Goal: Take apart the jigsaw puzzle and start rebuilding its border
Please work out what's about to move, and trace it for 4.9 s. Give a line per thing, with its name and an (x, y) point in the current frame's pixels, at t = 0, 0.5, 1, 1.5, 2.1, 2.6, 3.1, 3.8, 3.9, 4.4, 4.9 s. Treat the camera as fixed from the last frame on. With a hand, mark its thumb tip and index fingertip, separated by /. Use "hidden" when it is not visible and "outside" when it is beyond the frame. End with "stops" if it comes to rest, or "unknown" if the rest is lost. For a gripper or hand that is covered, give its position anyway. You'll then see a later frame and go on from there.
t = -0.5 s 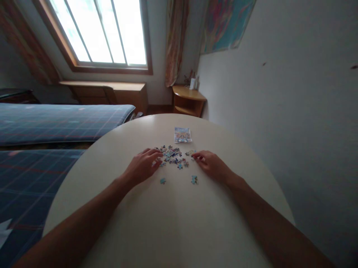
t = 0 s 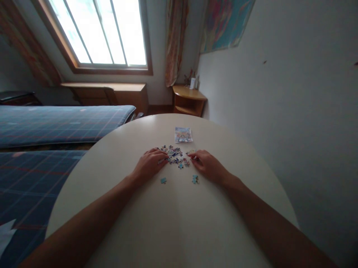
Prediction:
pale blue puzzle piece: hidden (160, 158) (153, 161) (176, 167) (179, 176) (178, 185) (179, 182) (189, 175) (190, 175) (189, 177) (188, 179)
left hand: (167, 160)/(169, 158) (162, 159)/(165, 156) (155, 162)/(157, 159) (172, 167)/(174, 169) (175, 176)/(179, 174) (171, 169)/(174, 167) (169, 173)/(171, 174) (179, 191)/(190, 177) (180, 193)/(190, 178) (182, 193)/(191, 179) (181, 196)/(189, 184)
right hand: (193, 160)/(187, 157) (192, 161)/(187, 158) (191, 163)/(186, 160) (177, 166)/(176, 168) (182, 178)/(184, 179) (187, 177)/(187, 177) (180, 181)/(179, 184) (193, 172)/(191, 173) (194, 174)/(192, 174) stops

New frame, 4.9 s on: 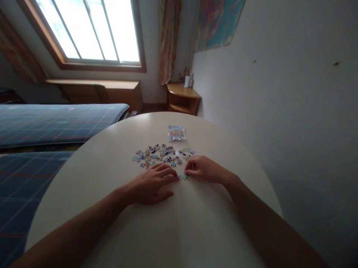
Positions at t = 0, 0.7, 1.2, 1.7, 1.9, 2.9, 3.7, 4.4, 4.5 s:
left hand: (173, 195)/(182, 182) (172, 189)/(180, 179) (170, 189)/(178, 180) (167, 177)/(172, 168) (166, 175)/(172, 166) (166, 176)/(173, 168) (166, 177)/(172, 168) (157, 180)/(157, 176) (156, 181)/(157, 177)
right hand: (187, 173)/(187, 173) (186, 174)/(185, 175) (194, 161)/(191, 161) (195, 155)/(194, 152) (196, 155)/(195, 153) (193, 160)/(190, 147) (195, 154)/(192, 152) (193, 157)/(194, 155) (193, 157)/(194, 154)

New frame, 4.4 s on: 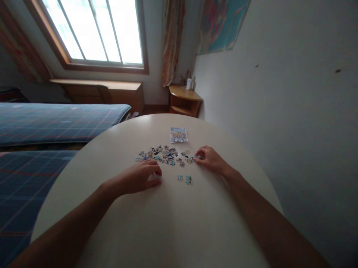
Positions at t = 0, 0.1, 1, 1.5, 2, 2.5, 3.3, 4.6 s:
light blue edge puzzle piece: (197, 157) (197, 157) (169, 176) stops
left hand: (160, 181)/(159, 178) (158, 182)/(159, 179) (161, 181)/(161, 180) (160, 180)/(161, 178) (164, 179)/(164, 177) (163, 179)/(164, 179) (162, 177)/(165, 179) (133, 156)/(134, 156)
right hand: (195, 160)/(196, 157) (195, 160)/(196, 157) (169, 175)/(170, 175) (171, 177)/(171, 175) (171, 179)/(170, 177) (170, 179)/(171, 177) (204, 159)/(204, 157) (198, 156)/(198, 152)

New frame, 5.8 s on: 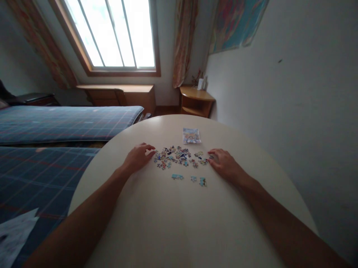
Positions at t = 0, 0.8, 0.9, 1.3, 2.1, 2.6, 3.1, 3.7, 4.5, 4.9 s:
multicolored puzzle piece: hidden hidden hidden hidden hidden hidden (155, 155) (156, 158) (171, 191) (172, 190)
left hand: (155, 152)/(155, 150) (154, 152)/(154, 151) (154, 152)/(154, 152) (153, 152)/(154, 150) (148, 151)/(149, 151) (157, 154)/(157, 154) (157, 156)/(157, 155) (157, 155)/(158, 157) (170, 190)/(167, 189) (172, 186)/(167, 187)

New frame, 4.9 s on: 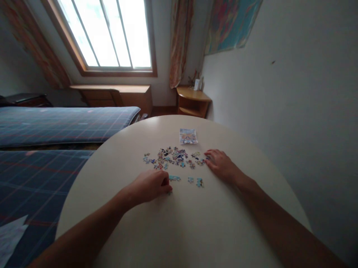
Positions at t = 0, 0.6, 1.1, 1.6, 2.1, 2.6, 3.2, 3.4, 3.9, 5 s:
left hand: (169, 187)/(164, 188) (166, 162)/(167, 154) (154, 154)/(152, 146) (168, 162)/(172, 152) (170, 163)/(174, 153) (170, 164)/(175, 154) (173, 168)/(180, 160) (174, 170)/(182, 161) (174, 172)/(183, 161) (174, 165)/(176, 157)
right hand: (206, 160)/(204, 155) (206, 159)/(204, 155) (206, 160)/(204, 155) (193, 162)/(188, 155) (181, 161)/(176, 155) (189, 163)/(181, 152) (188, 158)/(187, 155) (187, 158)/(186, 156) (186, 158)/(185, 155) (188, 156)/(185, 153)

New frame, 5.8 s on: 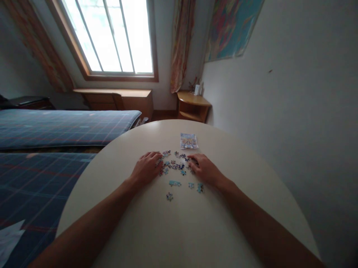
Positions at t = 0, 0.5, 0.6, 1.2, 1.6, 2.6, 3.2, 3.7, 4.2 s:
turquoise puzzle piece: hidden hidden hidden hidden (160, 161) (163, 162) (186, 180) (196, 182) (192, 185)
left hand: (162, 161)/(163, 158) (158, 159)/(159, 158) (156, 159)/(157, 160) (159, 161)/(160, 158) (155, 162)/(155, 161) (163, 163)/(163, 161) (184, 181)/(183, 181) (185, 199)/(195, 190) (184, 199)/(194, 192)
right hand: (190, 162)/(186, 157) (204, 168)/(201, 160) (205, 166)/(201, 160) (206, 165)/(202, 159) (206, 167)/(202, 159) (206, 166)/(203, 158) (186, 183)/(184, 178) (197, 185)/(197, 180) (194, 188)/(193, 185)

